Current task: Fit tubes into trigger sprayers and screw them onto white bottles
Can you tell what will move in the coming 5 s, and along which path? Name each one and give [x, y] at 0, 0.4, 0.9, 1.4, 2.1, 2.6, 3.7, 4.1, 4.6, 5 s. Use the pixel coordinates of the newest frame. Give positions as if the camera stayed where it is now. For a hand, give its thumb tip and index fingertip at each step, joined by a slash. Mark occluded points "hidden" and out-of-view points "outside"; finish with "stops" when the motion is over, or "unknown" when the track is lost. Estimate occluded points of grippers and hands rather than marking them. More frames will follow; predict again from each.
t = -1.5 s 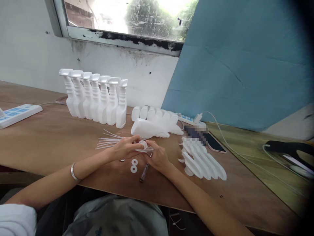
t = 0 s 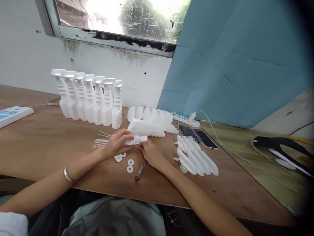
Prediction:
white trigger sprayer: [136, 140] [141, 153] [141, 149] [140, 150] [139, 150] [138, 150] [155, 135] [158, 137] [183, 130] [182, 130]
white plastic bottle: [142, 128] [142, 128] [142, 128] [142, 128] [142, 128] [142, 128] [140, 128] [138, 125] [91, 97] [93, 100]
thin white dip tube: hidden [139, 138] [168, 111] [160, 108] [146, 120] [143, 120] [133, 120] [105, 133] [141, 101] [138, 101]
left hand: [132, 144]/[133, 139] [136, 155]/[139, 152] [139, 156]/[140, 148] [140, 155]/[139, 148] [140, 155]/[138, 149] [139, 154]/[138, 148] [137, 133]/[133, 118] [132, 127]/[127, 117] [73, 99]/[77, 99] [75, 101]/[79, 101]
right hand: [141, 147]/[140, 147] [150, 137]/[149, 133] [144, 140]/[147, 141] [142, 142]/[145, 143] [141, 143]/[142, 145] [141, 144]/[142, 146] [156, 134]/[157, 131] [163, 130]/[160, 130] [187, 126]/[186, 126] [187, 126]/[186, 126]

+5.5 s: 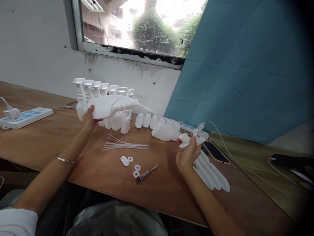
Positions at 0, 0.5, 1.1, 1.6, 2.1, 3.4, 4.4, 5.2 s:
white trigger sprayer: [190, 140] [171, 141] [170, 142] [167, 144] [167, 144] [166, 144] [127, 133] [65, 83]
white plastic bottle: [109, 106] [128, 125] [131, 128] [131, 128] [131, 128] [133, 128] [98, 139] [72, 112]
thin white dip tube: [149, 109] [157, 139] hidden hidden hidden hidden hidden hidden
left hand: [94, 106]/[96, 106] [115, 117]/[116, 117] [118, 120]/[119, 122] [118, 121]/[118, 120] [118, 121]/[119, 121] [122, 124]/[119, 114] [101, 144]/[105, 129] [75, 109]/[68, 105]
right hand: [195, 136]/[194, 136] [166, 140]/[169, 137] [159, 145]/[167, 139] [155, 146]/[165, 140] [155, 147]/[163, 140] [160, 142]/[160, 142] [156, 147]/[149, 143] [150, 150]/[149, 147]

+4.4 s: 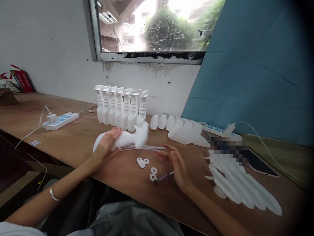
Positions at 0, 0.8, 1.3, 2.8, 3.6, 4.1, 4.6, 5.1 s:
white trigger sprayer: [142, 134] [88, 91] [91, 92] stops
white plastic bottle: [115, 140] [93, 115] [100, 118] stops
white trigger sprayer: hidden hidden [218, 176] [161, 157] [161, 157] [162, 158] stops
left hand: [118, 145]/[121, 131] [96, 113]/[90, 109] [115, 105]/[115, 102] [157, 156]/[149, 156] [160, 155]/[157, 152] [160, 164]/[156, 158] [161, 162]/[158, 161] [161, 163]/[161, 159]
right hand: [173, 151]/[165, 146] [167, 153]/[165, 150] [192, 156]/[189, 153] [168, 164]/[164, 157] [165, 161]/[161, 151] [161, 161]/[160, 158] [162, 161]/[162, 161] [162, 162]/[162, 157]

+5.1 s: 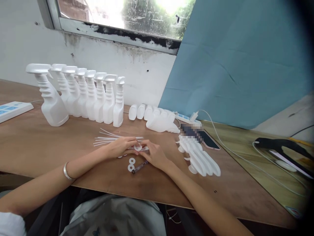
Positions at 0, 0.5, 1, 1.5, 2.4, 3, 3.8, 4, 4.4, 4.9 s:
white trigger sprayer: [141, 148] [140, 145] [137, 147] [137, 147] [134, 149] stops
thin white dip tube: hidden hidden [121, 137] [123, 135] [127, 110] [128, 113] [138, 125] [137, 122] [139, 125] [136, 122]
left hand: [138, 152]/[139, 149] [139, 150]/[140, 148] [104, 145]/[102, 141] [107, 140]/[107, 141] [135, 140]/[131, 139] [134, 140]/[131, 140] [137, 142]/[132, 142] [135, 142]/[131, 142] [135, 145]/[129, 145] [135, 141]/[134, 140]
right hand: [140, 151]/[140, 146] [138, 150]/[140, 143] [138, 150]/[141, 142] [138, 150]/[139, 143] [134, 154]/[134, 144] stops

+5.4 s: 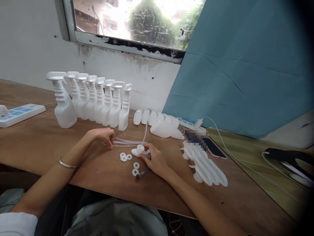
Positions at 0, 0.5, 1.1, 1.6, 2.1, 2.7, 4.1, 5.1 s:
white trigger sprayer: [140, 151] [140, 152] [154, 141] [163, 138] [158, 140] [158, 140] [157, 149] [158, 147]
white plastic bottle: [165, 129] [165, 129] [169, 128] [149, 105] [80, 79] [90, 87] [127, 125] [126, 126]
thin white dip tube: [146, 128] [147, 128] [179, 102] [166, 100] [141, 101] [138, 106] hidden hidden
left hand: [110, 149]/[110, 145] [114, 145]/[113, 144] [159, 131]/[156, 120] [137, 104]/[131, 98] [48, 78]/[45, 76] [61, 83]/[57, 82] [108, 114]/[107, 112] [110, 116]/[109, 113]
right hand: [142, 155]/[143, 147] [142, 157]/[141, 149] [155, 145]/[159, 138] [162, 142]/[167, 136] [157, 142]/[159, 136] [156, 142]/[157, 136] [154, 148]/[153, 145] [150, 147]/[155, 142]

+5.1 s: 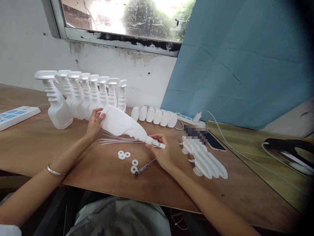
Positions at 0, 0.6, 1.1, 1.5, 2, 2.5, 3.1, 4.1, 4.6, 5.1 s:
white trigger sprayer: [156, 143] [158, 141] [158, 143] [158, 141] [158, 141] [157, 142] [160, 140] [148, 149] [136, 141] [59, 84]
white plastic bottle: [121, 123] [124, 123] [123, 124] [123, 123] [123, 124] [122, 124] [122, 124] [103, 139] [99, 139] [71, 122]
left hand: [105, 114]/[104, 111] [112, 121]/[105, 112] [110, 120]/[103, 114] [111, 120]/[103, 113] [111, 119]/[104, 113] [110, 120]/[104, 113] [110, 118]/[104, 112] [137, 149]/[144, 141] [105, 150]/[109, 135] [75, 122]/[70, 108]
right hand: [148, 144]/[153, 138] [150, 142]/[153, 138] [153, 137]/[153, 139] [154, 136]/[152, 138] [151, 138]/[151, 138] [151, 137]/[149, 141] [152, 138]/[152, 139] [140, 149]/[142, 153] [158, 135]/[148, 140] [216, 138]/[218, 139]

